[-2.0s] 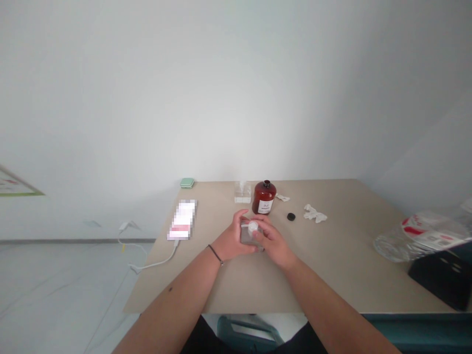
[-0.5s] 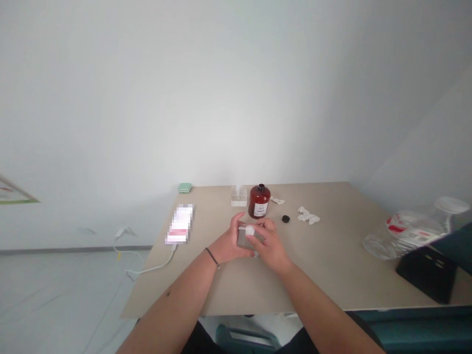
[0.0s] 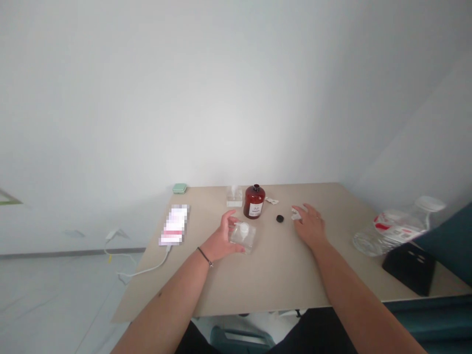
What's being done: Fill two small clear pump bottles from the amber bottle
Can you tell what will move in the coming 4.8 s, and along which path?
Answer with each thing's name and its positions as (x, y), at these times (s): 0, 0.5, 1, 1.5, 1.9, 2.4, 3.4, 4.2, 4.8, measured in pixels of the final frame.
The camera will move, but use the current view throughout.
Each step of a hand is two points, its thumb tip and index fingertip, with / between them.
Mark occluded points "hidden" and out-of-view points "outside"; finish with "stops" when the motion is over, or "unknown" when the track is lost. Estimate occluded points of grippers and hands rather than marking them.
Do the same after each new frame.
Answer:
small clear pump bottle: (243, 235) (245, 233) (241, 231) (241, 231) (244, 229) (239, 228) (243, 232) (236, 223) (236, 225)
crumpled white tissue: (297, 214) (277, 221) (247, 229) (244, 229) (251, 232) (245, 226) stops
left hand: (246, 251)/(234, 212) (249, 250)/(235, 211) (248, 242)/(240, 220) (237, 235)/(234, 218) (249, 239)/(240, 216) (242, 241)/(235, 218) (244, 246)/(242, 216) (243, 234)/(229, 210) (243, 234)/(227, 210)
right hand: (297, 218)/(292, 208) (280, 223)/(277, 213) (250, 238)/(246, 222) (245, 240)/(246, 221) (248, 237)/(246, 221) (247, 236)/(242, 223) (243, 242)/(241, 222) (254, 226)/(244, 214) (254, 225)/(241, 212)

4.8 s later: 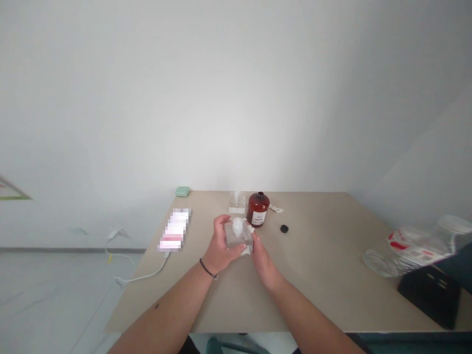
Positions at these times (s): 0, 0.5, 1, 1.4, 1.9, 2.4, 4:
left hand: (245, 244)/(229, 218) (247, 248)/(231, 220) (239, 232)/(232, 216) (250, 248)/(236, 224) (249, 246)/(234, 222) (238, 231)/(230, 214) (245, 242)/(234, 221)

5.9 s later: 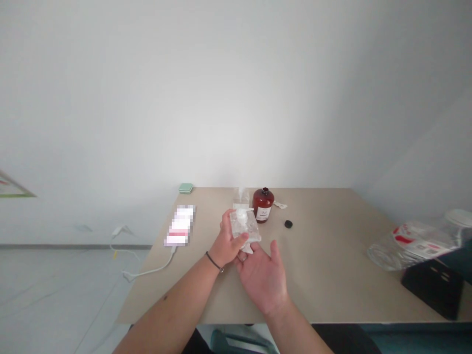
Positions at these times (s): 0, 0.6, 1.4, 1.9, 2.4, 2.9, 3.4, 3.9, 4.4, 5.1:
small clear pump bottle: (244, 225) (238, 221) (227, 220) (229, 221) (223, 200) stops
amber bottle with white label: (263, 206) (263, 206) (263, 206) (263, 206) (263, 206) (263, 206) (263, 206) (263, 206) (260, 219) (253, 232)
crumpled white tissue: (248, 246) (320, 209) (304, 213) stops
left hand: (247, 233)/(235, 213) (243, 226)/(231, 212) (230, 224)/(224, 208) (232, 214)/(226, 207) (224, 193)/(227, 185) (225, 191)/(228, 187) (222, 195)/(228, 182) (270, 212)/(250, 188) (267, 225)/(249, 196) (260, 242)/(249, 214)
right hand: (270, 236)/(244, 233) (321, 206)/(313, 207) (311, 215)/(306, 212) (311, 214)/(306, 211) (311, 214)/(307, 210) (310, 213)/(307, 210) (310, 214)/(307, 211) (311, 214)/(308, 211) (311, 216)/(307, 210) (309, 222)/(307, 211)

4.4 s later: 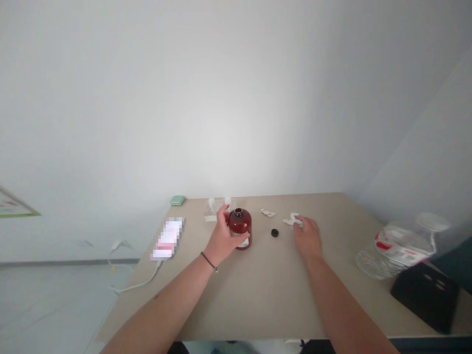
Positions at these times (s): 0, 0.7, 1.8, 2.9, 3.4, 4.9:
amber bottle with white label: (240, 229) (235, 242) (221, 270) (230, 274) (228, 256) (236, 251)
black bottle cap: (274, 233) (274, 233) (274, 233) (274, 233) (274, 233) (245, 241)
crumpled white tissue: (293, 219) (291, 221) (225, 252) (243, 244) (295, 226) (267, 224)
left hand: (246, 234)/(229, 207) (240, 252)/(230, 224) (222, 274)/(236, 248) (222, 287)/(242, 251) (224, 263)/(232, 236) (239, 273)/(235, 235)
right hand: (296, 223)/(293, 217) (295, 229)/(294, 218) (236, 258)/(224, 260) (246, 241)/(253, 228) (294, 226)/(296, 222) (236, 236)/(244, 238)

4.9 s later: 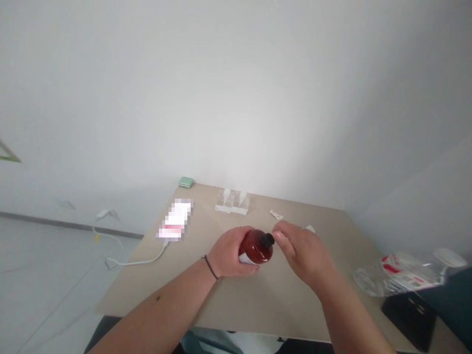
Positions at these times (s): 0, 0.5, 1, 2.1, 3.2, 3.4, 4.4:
amber bottle with white label: (254, 248) (256, 253) (258, 254) (234, 227) (250, 244) (253, 238) (252, 237)
black bottle cap: (268, 240) (272, 248) hidden (231, 203) (258, 215) (264, 215) (261, 213)
crumpled white tissue: (309, 229) (309, 229) (309, 229) (246, 211) (268, 220) stops
left hand: (261, 270)/(258, 233) (262, 277)/(261, 238) (262, 274)/(261, 238) (235, 215)/(241, 217) (252, 224)/(258, 235) (255, 227)/(249, 221) (259, 241)/(256, 222)
right hand: (268, 235)/(270, 238) (271, 248)/(267, 243) (268, 244)/(277, 253) (245, 232)/(238, 215) (268, 220)/(259, 209) (264, 219)/(264, 210) (267, 219)/(264, 210)

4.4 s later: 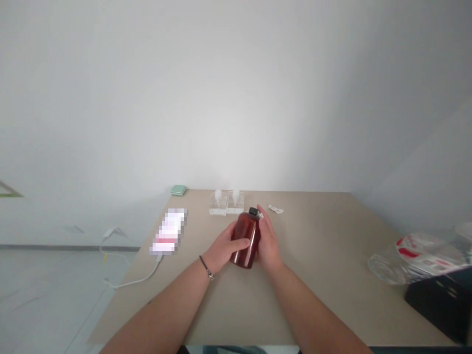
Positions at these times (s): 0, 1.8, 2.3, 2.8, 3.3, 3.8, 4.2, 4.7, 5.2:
amber bottle with white label: (246, 239) (238, 235) (231, 231) (236, 234) (229, 228) (222, 224) (220, 224) (220, 226) (228, 232)
black bottle cap: (253, 211) (236, 210) (226, 210) (229, 225) (218, 220) (210, 215) (214, 214) (214, 212) (227, 212)
crumpled white tissue: (261, 215) hidden (248, 234) (252, 229) (233, 260) (241, 246) (257, 227) (270, 245) (259, 240)
left hand: (252, 242)/(249, 222) (245, 233)/(234, 214) (239, 232)/(221, 211) (247, 250)/(224, 215) (242, 242)/(215, 212) (234, 233)/(206, 209) (234, 233)/(208, 209) (231, 231)/(209, 209) (238, 236)/(221, 211)

